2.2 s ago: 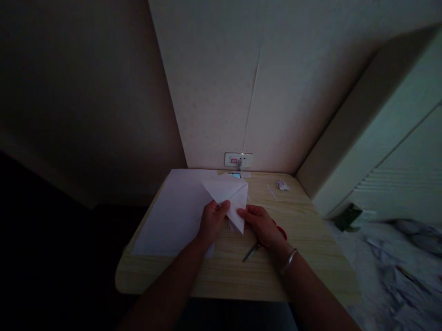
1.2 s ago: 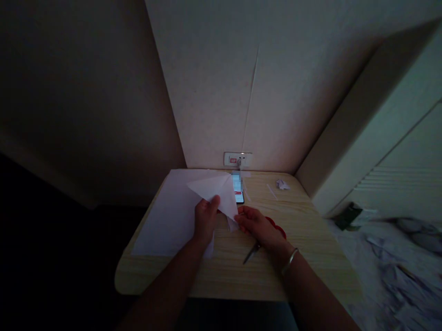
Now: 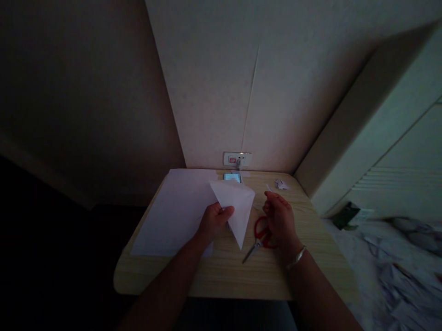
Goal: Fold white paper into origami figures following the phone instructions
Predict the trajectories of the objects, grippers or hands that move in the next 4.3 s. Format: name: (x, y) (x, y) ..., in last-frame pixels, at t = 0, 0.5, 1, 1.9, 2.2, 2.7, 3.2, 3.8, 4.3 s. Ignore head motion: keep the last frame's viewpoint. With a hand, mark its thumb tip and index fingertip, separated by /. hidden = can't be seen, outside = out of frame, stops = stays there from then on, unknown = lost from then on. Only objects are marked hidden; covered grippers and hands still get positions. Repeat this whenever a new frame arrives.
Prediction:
folded white origami paper: (235, 204) (238, 202) (246, 184) (238, 194) (238, 204) (240, 224) (237, 220) (239, 212) (244, 215)
left hand: (235, 208)/(236, 211) (230, 201)/(230, 208) (245, 216)/(240, 210) (227, 199)/(228, 197) (230, 206)/(227, 208) (234, 218)/(230, 219) (230, 212)/(233, 206) (232, 203)/(230, 198) (237, 208)/(238, 205)
right hand: (265, 194)/(264, 195) (254, 199)/(258, 204) (259, 195)/(261, 201) (252, 198)/(255, 204) (260, 194)/(253, 200) (260, 209)/(261, 206) (262, 208)/(264, 208) (262, 197)/(269, 188) (253, 200)/(252, 200)

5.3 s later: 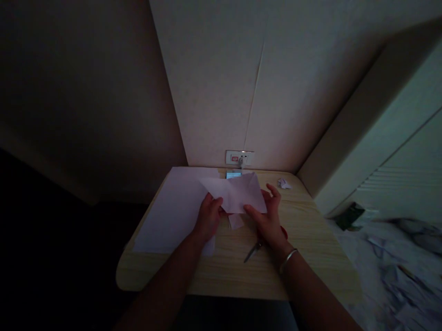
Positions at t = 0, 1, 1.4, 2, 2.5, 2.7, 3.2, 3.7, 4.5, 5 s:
folded white origami paper: (237, 193) (235, 196) (241, 194) (241, 198) (245, 205) (247, 205) (244, 203) (242, 202) (246, 206) (243, 209)
left hand: (226, 197)/(224, 193) (232, 203)/(228, 191) (238, 209)/(235, 196) (231, 205)/(232, 199) (235, 209)/(235, 198) (235, 206)/(232, 192) (231, 201)/(226, 195) (233, 203)/(227, 194) (237, 205)/(238, 202) (236, 211)/(234, 210)
right hand: (246, 207)/(265, 186) (249, 204)/(248, 209) (253, 199)/(255, 204) (251, 200)/(256, 204) (249, 202)/(249, 201) (251, 201)/(251, 204) (245, 208)/(246, 200) (245, 207)/(244, 201) (247, 204)/(243, 201) (245, 207)/(249, 210)

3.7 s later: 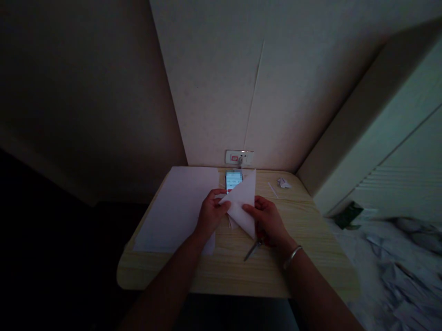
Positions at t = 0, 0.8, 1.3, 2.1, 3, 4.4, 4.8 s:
folded white origami paper: (242, 201) (246, 205) (244, 208) (234, 198) (231, 200) (226, 194) (237, 200)
left hand: (233, 202)/(227, 193) (237, 204)/(238, 201) (236, 210)/(235, 209) (236, 204)/(235, 198) (235, 201)/(232, 197) (237, 207)/(236, 195) (242, 217)/(241, 203)
right hand: (245, 206)/(244, 201) (247, 204)/(243, 200) (246, 206)/(249, 210) (248, 199)/(248, 204) (258, 194)/(258, 204) (242, 212)/(233, 204) (250, 199)/(245, 196)

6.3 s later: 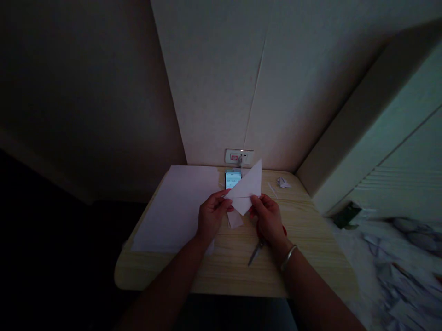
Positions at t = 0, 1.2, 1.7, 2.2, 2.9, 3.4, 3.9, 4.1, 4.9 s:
folded white origami paper: (246, 191) (244, 194) (246, 195) (248, 194) (248, 195) (241, 192) (236, 191) stops
left hand: (232, 200)/(229, 191) (229, 199)/(228, 193) (233, 203)/(233, 200) (236, 206)/(234, 203) (239, 205)/(233, 205) (237, 203)/(231, 198) (236, 204)/(233, 206) (237, 205)/(235, 206) (243, 209)/(240, 207)

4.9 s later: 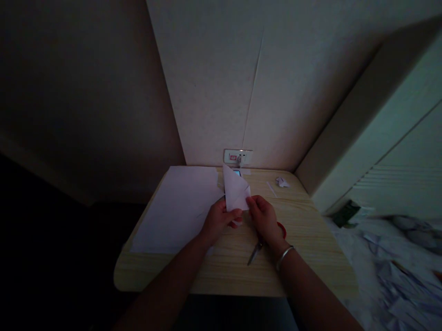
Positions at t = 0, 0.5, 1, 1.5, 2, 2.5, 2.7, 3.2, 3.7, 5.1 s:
folded white origami paper: (235, 191) (238, 190) (235, 191) (242, 199) (245, 204) (237, 205) (238, 212) (237, 231) (230, 207) (236, 202)
left hand: (242, 210)/(239, 208) (237, 206)/(234, 205) (239, 206)/(238, 204) (243, 213)/(241, 212) (242, 213)/(241, 213) (228, 198)/(228, 199) (229, 203)/(231, 204) (233, 211)/(235, 208) (227, 201)/(219, 188) (237, 210)/(238, 197)
right hand: (247, 199)/(247, 206) (251, 197)/(250, 205) (246, 199)/(246, 207) (253, 198)/(255, 207) (252, 197)/(254, 201) (249, 209)/(248, 193) (254, 222)/(247, 197) (247, 230)/(241, 224) (242, 212)/(242, 219) (246, 201)/(250, 206)

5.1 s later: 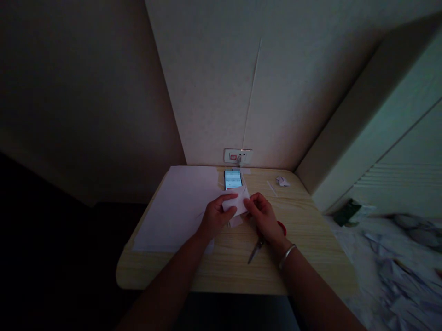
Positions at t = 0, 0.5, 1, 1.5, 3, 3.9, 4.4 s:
folded white origami paper: (236, 201) (239, 204) (241, 207) (242, 210) (250, 202) (236, 195) (235, 194)
left hand: (237, 209)/(238, 196) (242, 212)/(242, 201) (243, 213)/(244, 203) (243, 216)/(245, 206) (247, 217)/(238, 194) (238, 203)/(238, 204) (237, 202)/(236, 202)
right hand: (246, 200)/(250, 205) (248, 199)/(252, 202) (250, 197)/(250, 198) (251, 197)/(250, 203) (265, 195)/(260, 196) (254, 195)/(256, 190) (248, 199)/(249, 194)

